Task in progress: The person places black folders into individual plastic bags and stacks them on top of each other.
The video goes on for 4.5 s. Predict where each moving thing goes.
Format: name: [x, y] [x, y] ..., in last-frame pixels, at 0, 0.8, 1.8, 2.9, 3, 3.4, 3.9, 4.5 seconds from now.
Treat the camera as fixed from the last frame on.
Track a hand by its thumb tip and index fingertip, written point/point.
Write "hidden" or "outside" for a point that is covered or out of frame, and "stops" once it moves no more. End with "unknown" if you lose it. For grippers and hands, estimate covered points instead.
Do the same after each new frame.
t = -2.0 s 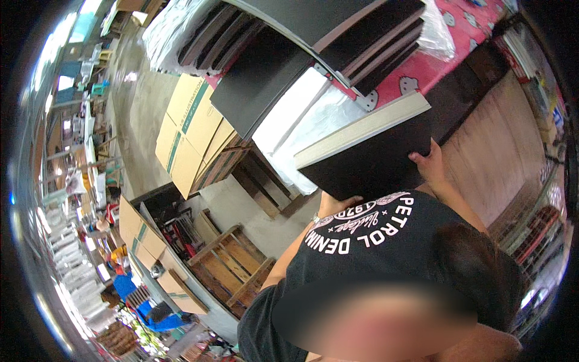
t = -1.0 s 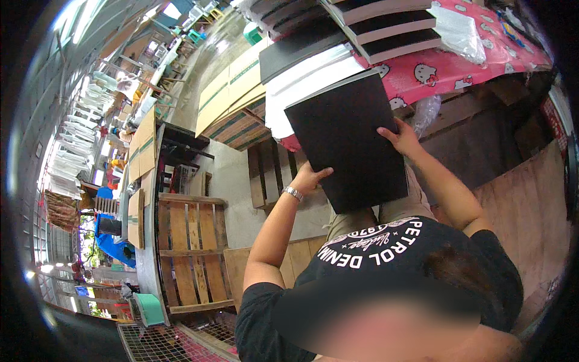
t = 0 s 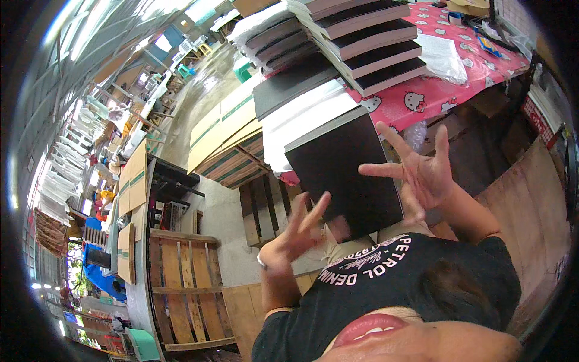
left hand: [334, 253]/[318, 184] [309, 230]/[306, 191] [329, 200]/[315, 176] [324, 201]/[289, 176] [311, 200]/[250, 217] [280, 288]/[286, 279] [238, 230]/[250, 240] [252, 256]/[262, 267]
right hand: [395, 194]/[379, 130] [378, 198]/[374, 173] [378, 186]/[365, 173] [370, 185]/[368, 145] [376, 178]/[394, 129] [436, 213]/[429, 218] [468, 118]/[464, 148] [410, 194]/[415, 194]

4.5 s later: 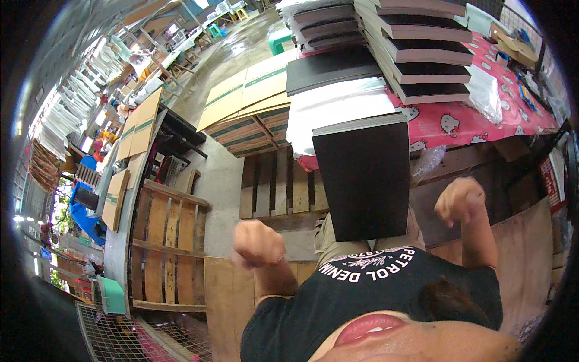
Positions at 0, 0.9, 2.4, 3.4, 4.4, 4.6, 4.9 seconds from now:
stack of black folders: [365, 177] [365, 177] [367, 170] [360, 170] [346, 167] stops
left hand: [260, 239]/[266, 252] [321, 194]/[302, 176] [345, 184]/[332, 173] [279, 209]/[274, 212] [225, 238]/[263, 247] [214, 236]/[250, 248] [214, 173]/[238, 193]
right hand: [430, 213]/[433, 214] [421, 174]/[434, 154] [398, 171]/[406, 159] [392, 172]/[399, 159] [337, 244]/[302, 238] [312, 236]/[291, 225] [311, 234]/[289, 217]

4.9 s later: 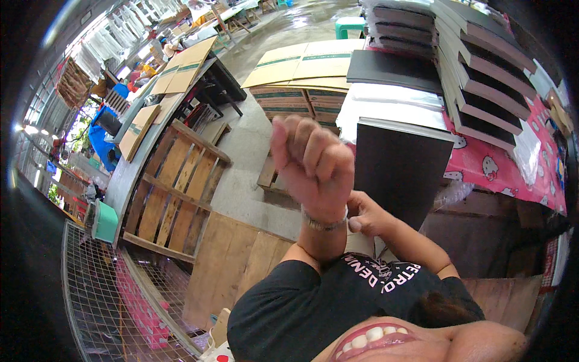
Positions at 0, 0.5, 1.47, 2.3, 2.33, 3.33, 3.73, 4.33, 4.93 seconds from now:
left hand: [274, 130]/[292, 160] [314, 108]/[323, 142] [403, 119]/[397, 122] [295, 107]/[309, 140] [295, 108]/[309, 141] [333, 109]/[332, 141] [360, 112]/[356, 144] [317, 150]/[323, 177] [311, 119]/[314, 148]
right hand: [340, 224]/[321, 199] [355, 216]/[335, 187] [378, 183]/[369, 160] [347, 198]/[334, 190] [348, 200]/[334, 191] [351, 227]/[337, 212] [357, 226]/[342, 203] [347, 228]/[329, 212] [345, 222]/[330, 205]

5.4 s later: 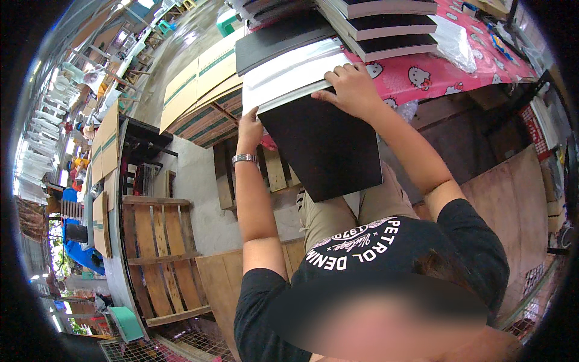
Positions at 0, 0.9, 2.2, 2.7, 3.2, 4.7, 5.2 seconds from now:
clear plastic bag: [291, 77] [284, 118] [329, 172] [338, 166] [345, 162] [368, 170] [371, 171]
left hand: [257, 117]/[258, 107] [305, 177]/[301, 163] [312, 151]/[310, 148] [323, 141]/[328, 146] [341, 161]/[330, 159] [367, 169]/[359, 167] [370, 173]/[363, 172]
right hand: [318, 92]/[331, 74] [315, 188]/[303, 163] [343, 136]/[344, 124] [354, 132]/[352, 137] [354, 126]/[350, 126] [280, 204]/[290, 209] [286, 202]/[298, 208]

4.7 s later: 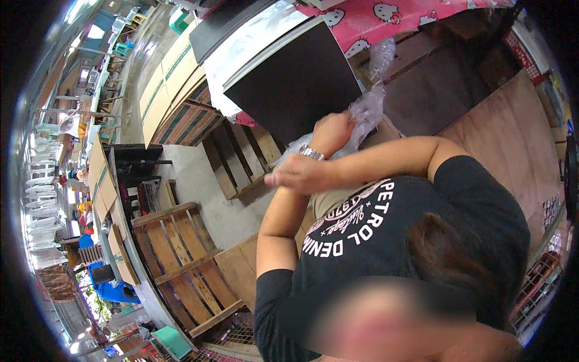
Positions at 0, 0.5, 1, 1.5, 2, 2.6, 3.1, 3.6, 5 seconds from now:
black folder with white inside: hidden hidden hidden hidden hidden hidden hidden [308, 107] [352, 191]
clear plastic bag: [357, 122] [360, 122] [330, 159] [331, 158] [317, 150] [329, 132] [309, 143] [278, 74] [352, 191]
left hand: [356, 121]/[348, 122] [361, 125]/[354, 126] [308, 141]/[310, 151] [288, 171]/[295, 165] [271, 179]/[280, 161] [297, 175]/[300, 160] [253, 175]/[264, 155] [228, 110]/[224, 104] [300, 174]/[305, 173]
right hand: [269, 184]/[284, 185] [276, 180]/[292, 182] [352, 159]/[346, 153] [354, 120]/[349, 125] [359, 112]/[358, 115] [362, 92]/[357, 93] [369, 114]/[363, 111] [333, 47]/[315, 23] [385, 125]/[380, 124]

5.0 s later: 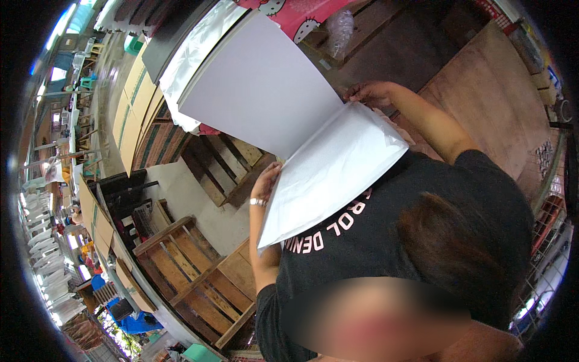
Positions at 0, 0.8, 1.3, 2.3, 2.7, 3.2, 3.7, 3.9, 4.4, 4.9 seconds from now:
black folder with white inside: [262, 89] [262, 89] [262, 89] [262, 89] [262, 89] [262, 89] [276, 107] [282, 125] [334, 170] [334, 171]
clear plastic bag: hidden [244, 128] [263, 136] [282, 138] [270, 154] [269, 105] [261, 106] [279, 124] [334, 173] [334, 173]
clear plastic bag: hidden hidden hidden hidden hidden hidden hidden hidden [238, 197] [267, 129]
left hand: [277, 167]/[283, 164] [242, 134]/[219, 112] [242, 140]/[237, 130] [256, 178]/[255, 160] [231, 195]/[236, 174] [206, 161]/[207, 143] [210, 156]/[200, 140] [213, 181]/[219, 177] [277, 163]/[279, 162] [246, 137]/[219, 107]
right hand: [355, 101]/[349, 101] [261, 109]/[249, 98] [248, 107]/[253, 112] [314, 105]/[319, 113] [330, 122]/[332, 123] [308, 50]/[282, 39] [307, 49]/[290, 38] [328, 64]/[313, 57] [349, 93]/[346, 90] [265, 105]/[246, 90]

